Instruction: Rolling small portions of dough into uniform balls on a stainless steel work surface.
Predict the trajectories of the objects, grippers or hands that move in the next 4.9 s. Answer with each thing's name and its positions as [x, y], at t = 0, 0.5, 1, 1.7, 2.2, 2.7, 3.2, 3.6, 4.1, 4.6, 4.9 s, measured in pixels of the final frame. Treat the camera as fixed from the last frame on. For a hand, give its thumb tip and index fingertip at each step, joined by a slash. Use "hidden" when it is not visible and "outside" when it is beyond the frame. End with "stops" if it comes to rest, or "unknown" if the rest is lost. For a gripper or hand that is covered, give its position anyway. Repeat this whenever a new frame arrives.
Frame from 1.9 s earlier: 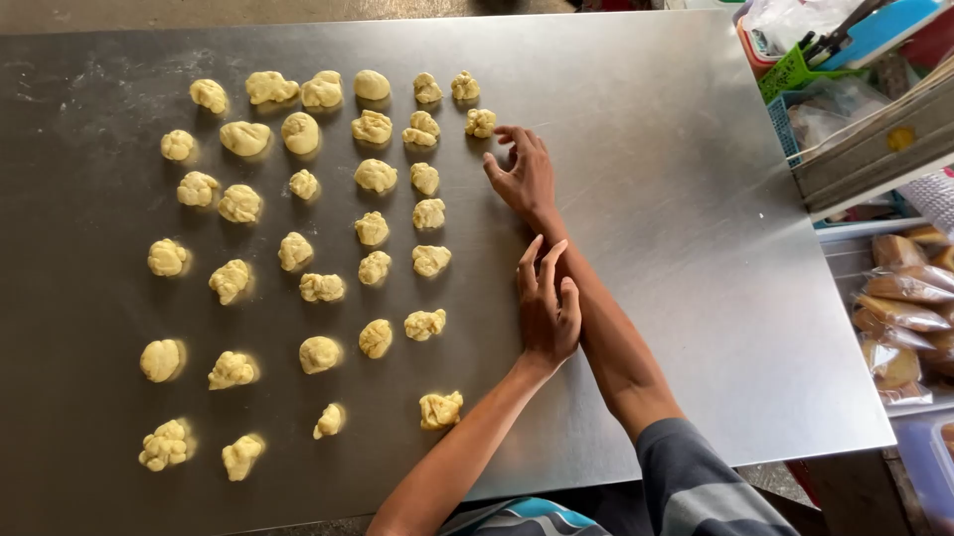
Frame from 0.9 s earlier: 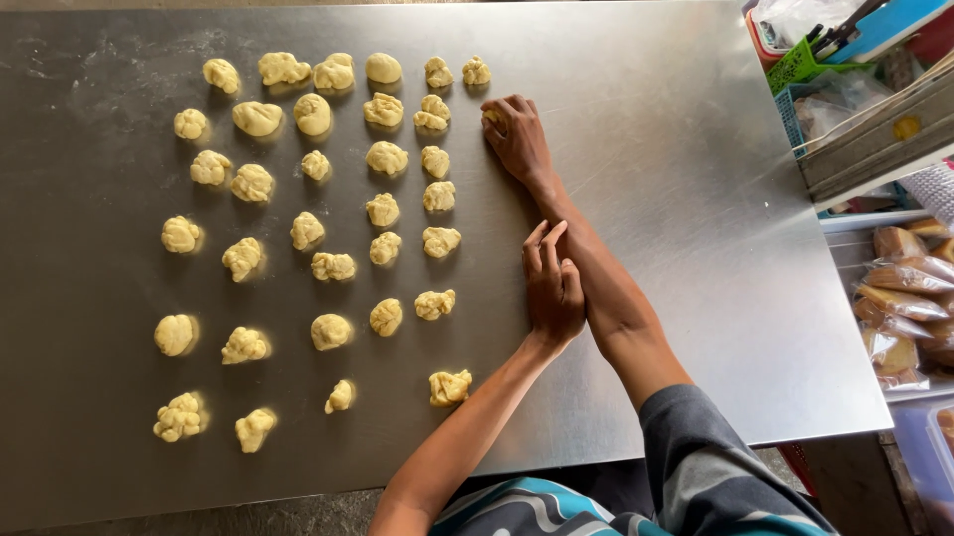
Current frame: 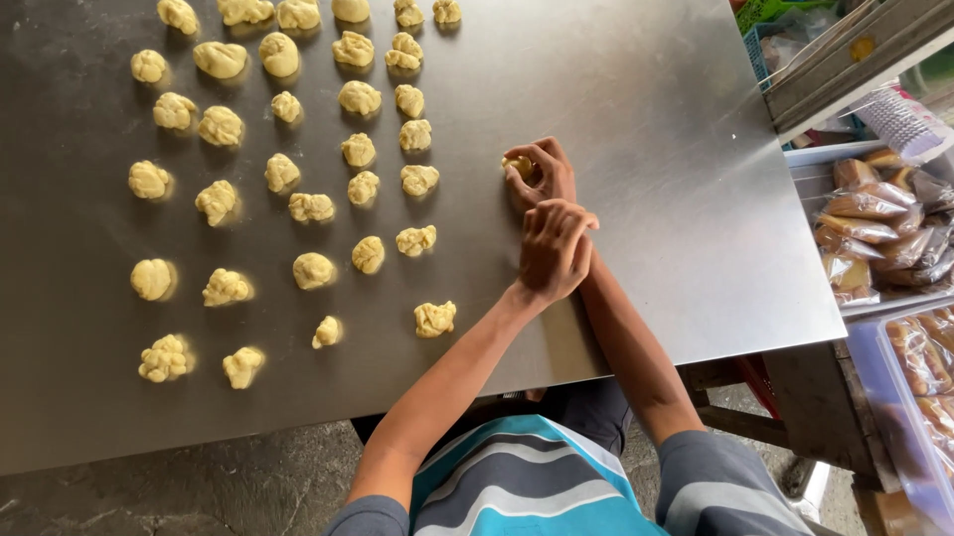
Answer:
small yellow dough piece: [519, 165] [526, 201] [516, 201] hidden hidden hidden hidden [527, 195] hidden hidden hidden
left hand: [577, 229]/[596, 230] [602, 252]/[616, 263] [603, 254]/[617, 264] [581, 229]/[594, 244] [599, 248]/[610, 260] [589, 231]/[605, 251] [608, 264]/[613, 282] [621, 260]/[617, 278] [596, 240]/[615, 246] [630, 293]/[646, 300] [631, 286]/[642, 297]
right hand: [506, 169]/[505, 154] [542, 182]/[534, 171] [507, 196]/[507, 175] [469, 158]/[457, 148] [509, 185]/[507, 169] [497, 137]/[491, 122] [489, 187]/[482, 166] [527, 172]/[527, 153] [487, 131]/[483, 118] [493, 192]/[486, 173] [523, 176]/[522, 157]

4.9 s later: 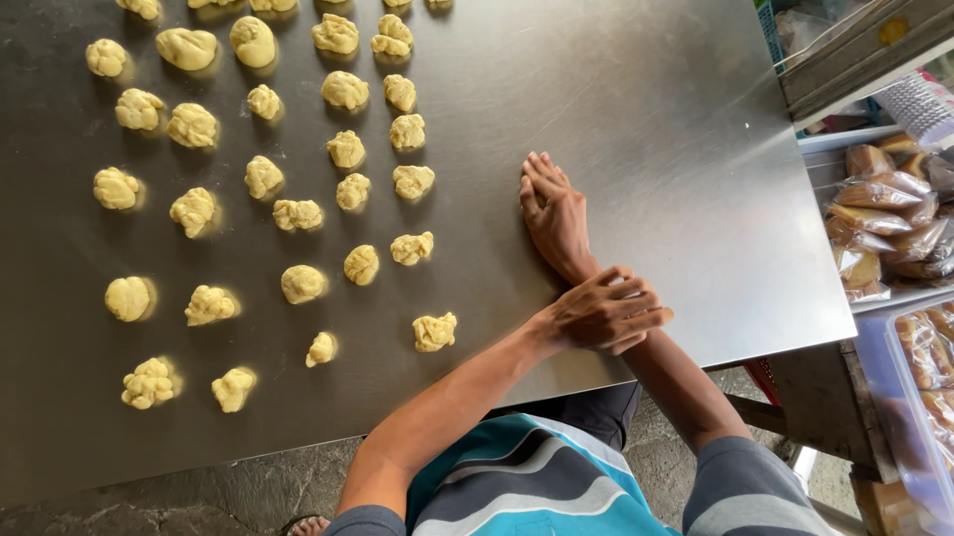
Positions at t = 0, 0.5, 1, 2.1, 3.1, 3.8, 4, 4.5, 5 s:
left hand: [642, 308]/[653, 319] [607, 267]/[631, 278] [640, 320]/[644, 332] [629, 305]/[646, 314] [622, 297]/[649, 307] [632, 291]/[642, 292] [625, 285]/[635, 281] [632, 303]/[627, 306] [636, 305]/[637, 302]
right hand: [525, 181]/[522, 161] [491, 139]/[487, 120] [498, 204]/[491, 182] [490, 200]/[483, 175] [483, 176]/[480, 150] [518, 148]/[517, 128] [496, 149]/[492, 128] [511, 204]/[507, 179] [506, 145]/[506, 123]

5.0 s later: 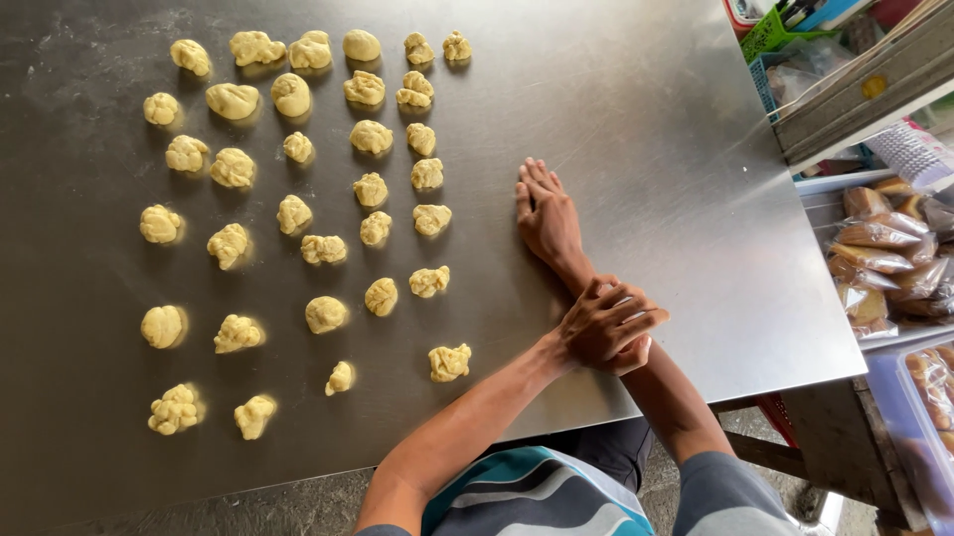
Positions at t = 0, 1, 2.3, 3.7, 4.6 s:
left hand: [646, 335]/[647, 332] [643, 333]/[649, 320] [642, 327]/[644, 328] [640, 331]/[655, 324] [656, 362]/[645, 374]
right hand: [519, 186]/[519, 166] [531, 202]/[530, 181] [517, 188]/[516, 167] [497, 236]/[489, 211] [508, 236]/[502, 211]

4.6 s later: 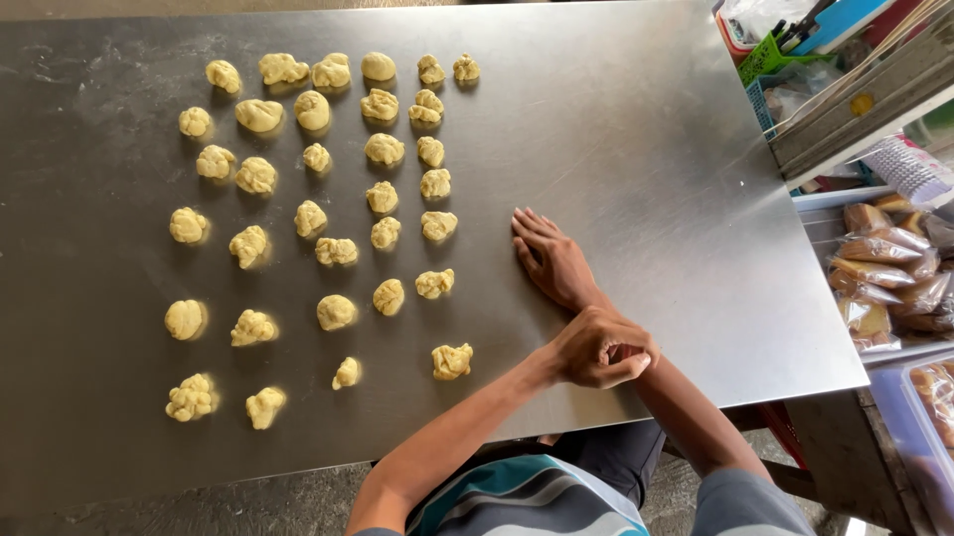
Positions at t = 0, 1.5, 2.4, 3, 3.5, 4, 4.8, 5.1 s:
right hand: [513, 241]/[507, 218] [514, 196]/[511, 179] [512, 233]/[506, 213] [514, 246]/[511, 221] [511, 251]/[510, 226] [527, 265]/[524, 242] [511, 260]/[511, 233] [517, 223]/[520, 204]

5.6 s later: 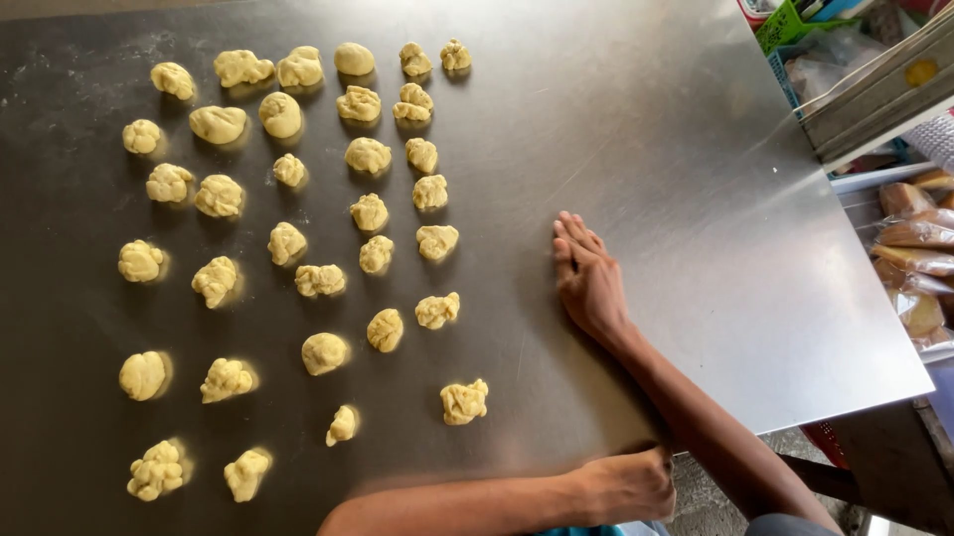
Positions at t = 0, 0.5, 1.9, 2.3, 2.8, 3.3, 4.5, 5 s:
small yellow dough piece: hidden [568, 303] hidden [570, 283] [566, 274] hidden hidden hidden
right hand: [559, 245]/[557, 222] [569, 274]/[568, 247] [559, 241]/[554, 221] [575, 254]/[572, 231] [571, 237]/[563, 218] [552, 237]/[546, 219] [540, 301]/[535, 269] [522, 257]/[517, 230]

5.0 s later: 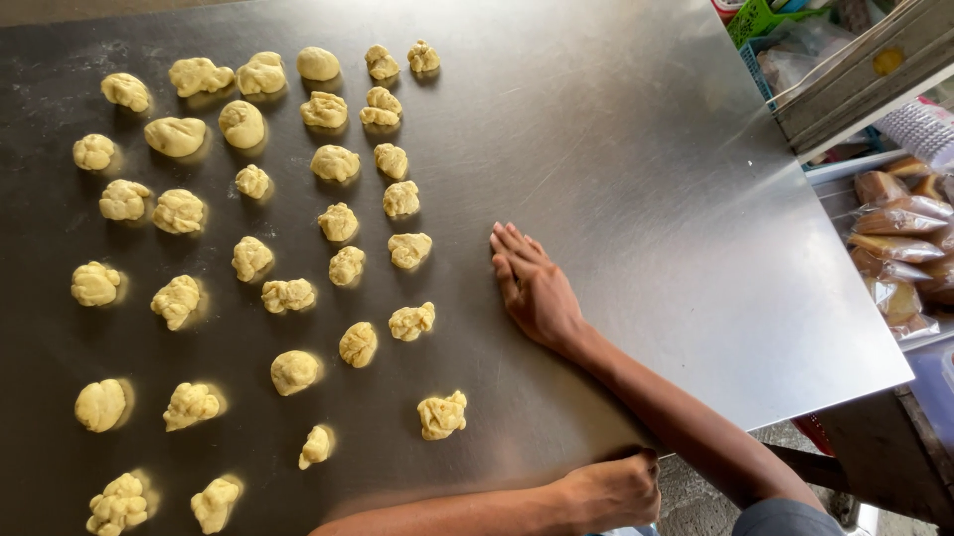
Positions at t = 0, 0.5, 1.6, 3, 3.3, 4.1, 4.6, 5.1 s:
right hand: [495, 262]/[491, 234] [539, 260]/[537, 233] [500, 296]/[489, 266] [494, 283]/[486, 251] [530, 307]/[525, 274] [535, 277]/[532, 249] [512, 315]/[503, 285] [490, 302]/[479, 272]

